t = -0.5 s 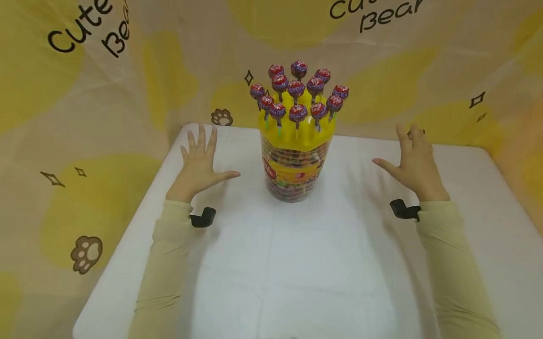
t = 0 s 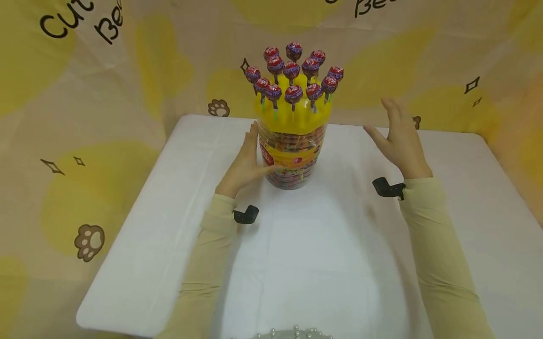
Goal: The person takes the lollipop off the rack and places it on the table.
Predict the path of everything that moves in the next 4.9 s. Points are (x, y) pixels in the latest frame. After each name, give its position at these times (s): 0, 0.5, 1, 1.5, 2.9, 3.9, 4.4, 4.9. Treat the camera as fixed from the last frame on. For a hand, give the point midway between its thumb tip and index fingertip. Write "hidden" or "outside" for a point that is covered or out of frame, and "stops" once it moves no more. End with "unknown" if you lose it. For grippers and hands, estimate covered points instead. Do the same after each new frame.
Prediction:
purple-red lollipop with green stick: (335, 74) (335, 74) (335, 76) (348, 71) (335, 157) stops
right hand: (371, 109) (339, 90) (330, 93) (338, 87) (336, 167) (341, 155) (340, 130) (330, 106)

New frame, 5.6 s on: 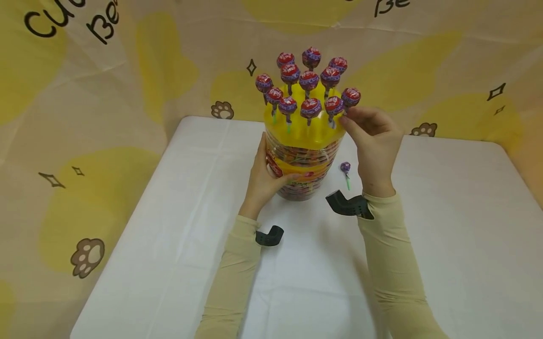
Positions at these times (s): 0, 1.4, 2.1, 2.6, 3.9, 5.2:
purple-red lollipop with yellow stick: (350, 99) (388, 125) (388, 134) (364, 160) (355, 169) hidden
right hand: (343, 112) (374, 136) (376, 148) (359, 170) (359, 172) (335, 126)

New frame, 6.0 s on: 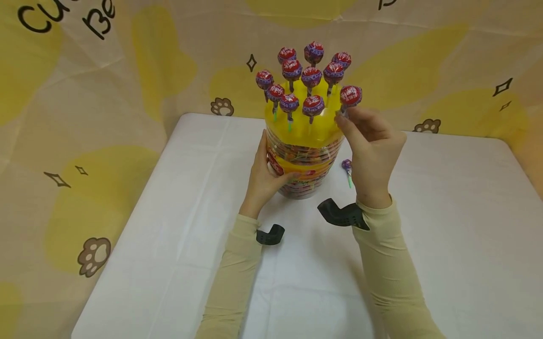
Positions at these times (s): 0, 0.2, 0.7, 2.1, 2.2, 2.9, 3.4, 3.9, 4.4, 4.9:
purple-red lollipop with yellow stick: (350, 98) (359, 98) (389, 113) (376, 156) (375, 159) (368, 165) stops
right hand: (340, 111) (348, 112) (374, 125) (370, 167) (370, 170) (364, 174) (365, 176) (369, 176) (371, 168) (370, 131)

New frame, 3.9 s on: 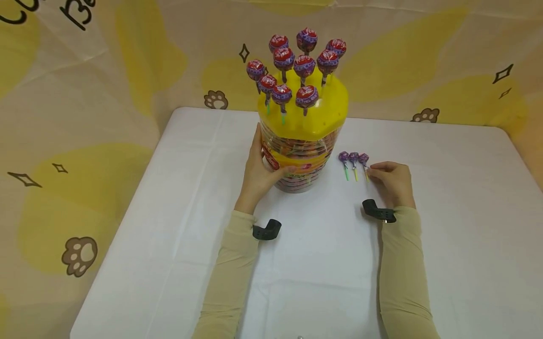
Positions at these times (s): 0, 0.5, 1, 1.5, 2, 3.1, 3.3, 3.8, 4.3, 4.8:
purple-red lollipop with yellow stick: (337, 48) (337, 48) (337, 48) (337, 48) (336, 50) (351, 38) (360, 41) (382, 70) (389, 100) (387, 122)
right hand: (367, 169) (368, 161) (367, 123) (347, 81) (333, 74) (336, 65) (343, 69) (364, 94) (374, 119) (377, 138)

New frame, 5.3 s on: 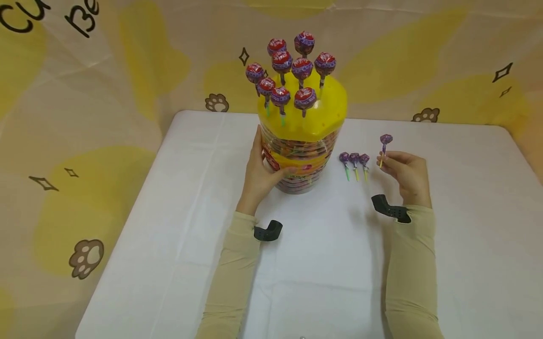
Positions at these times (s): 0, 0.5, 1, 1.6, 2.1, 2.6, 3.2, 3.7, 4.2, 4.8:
purple-red lollipop with yellow stick: (386, 141) (379, 156) (374, 160) stops
purple-red lollipop with yellow stick: (325, 66) (325, 66) (325, 66) (325, 66) (325, 66) (325, 66) (325, 66) (325, 66) (330, 63) (350, 60)
right hand: (378, 155) (376, 170) (375, 172) (373, 173) (376, 162) (372, 124) (328, 89) (319, 85) (321, 82) (334, 78)

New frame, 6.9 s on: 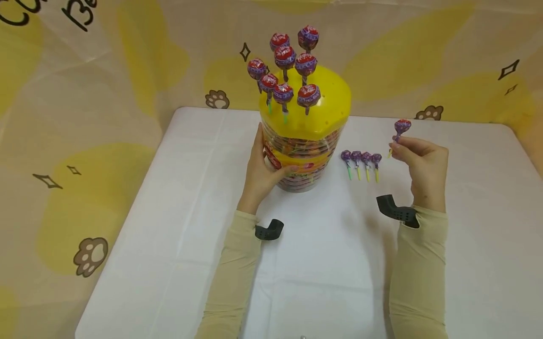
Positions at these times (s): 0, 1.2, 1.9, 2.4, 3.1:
purple-red lollipop with yellow stick: (401, 128) (389, 159) stops
right hand: (390, 141) (383, 169) (386, 170) (391, 160) (384, 135)

